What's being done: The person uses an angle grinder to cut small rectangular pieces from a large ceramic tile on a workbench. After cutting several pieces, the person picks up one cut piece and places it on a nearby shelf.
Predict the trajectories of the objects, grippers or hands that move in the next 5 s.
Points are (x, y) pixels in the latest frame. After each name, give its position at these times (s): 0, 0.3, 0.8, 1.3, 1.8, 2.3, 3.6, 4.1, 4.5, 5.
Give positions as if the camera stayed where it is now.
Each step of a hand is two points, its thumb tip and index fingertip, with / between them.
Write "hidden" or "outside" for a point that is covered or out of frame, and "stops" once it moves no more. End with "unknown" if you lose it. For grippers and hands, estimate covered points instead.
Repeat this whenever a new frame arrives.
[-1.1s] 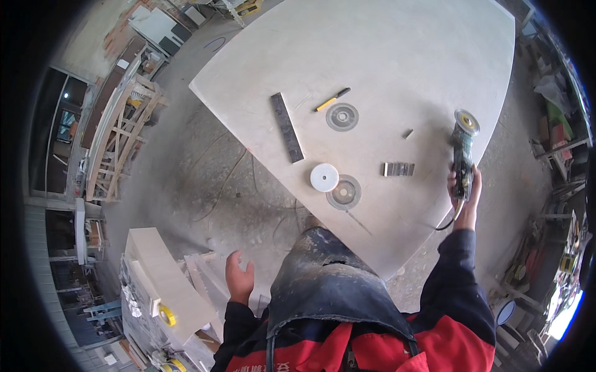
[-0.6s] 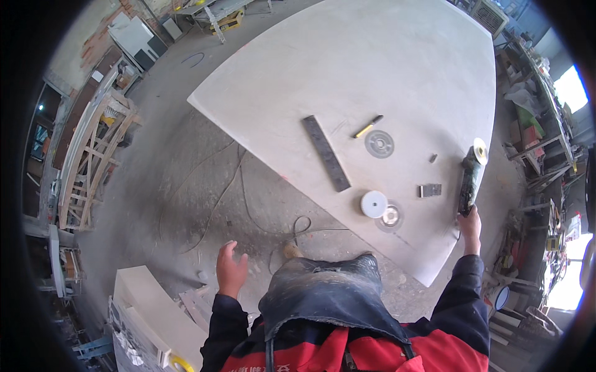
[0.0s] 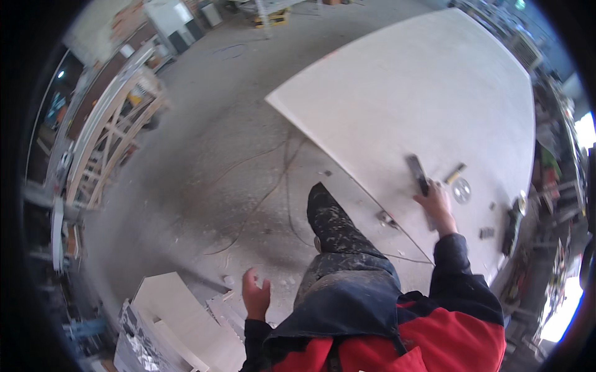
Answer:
long dark tile strip: (423, 189) (416, 174) (224, 39) (176, 37) (179, 20) (181, 11) (154, 29) (150, 31) (149, 32) (147, 35)
left hand: (265, 280)/(253, 269) (242, 246)/(231, 239) (204, 96)/(202, 88) (182, 46)/(186, 40) (182, 27)/(180, 22) (171, 41)/(172, 43) (154, 36)/(154, 38) (153, 33)/(153, 35) (149, 33)/(148, 35) (146, 34)/(145, 37)
right hand: (414, 198)/(428, 182) (417, 177)/(423, 174) (237, 66)/(242, 54) (189, 58)/(192, 51) (184, 34)/(183, 31) (184, 17)/(185, 16) (155, 32)/(154, 32) (151, 34)/(152, 33) stops

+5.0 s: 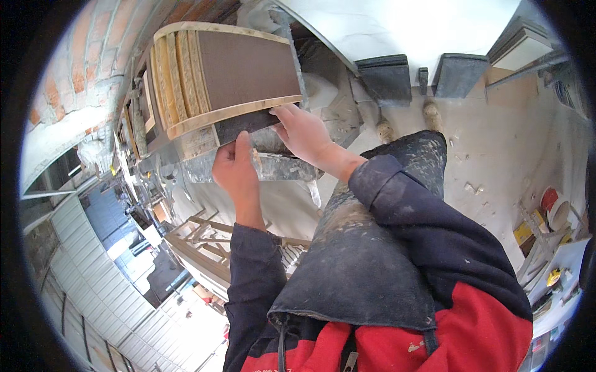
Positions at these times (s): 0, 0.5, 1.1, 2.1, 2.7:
left hand: (240, 134)/(241, 141) (238, 137)/(241, 147) (239, 136)/(241, 147) (238, 141)/(243, 149) (246, 150)/(242, 150)
right hand: (278, 129)/(276, 114) (305, 137)/(300, 112) (297, 142)/(298, 117) (285, 116)/(285, 121) (284, 115)/(284, 120)

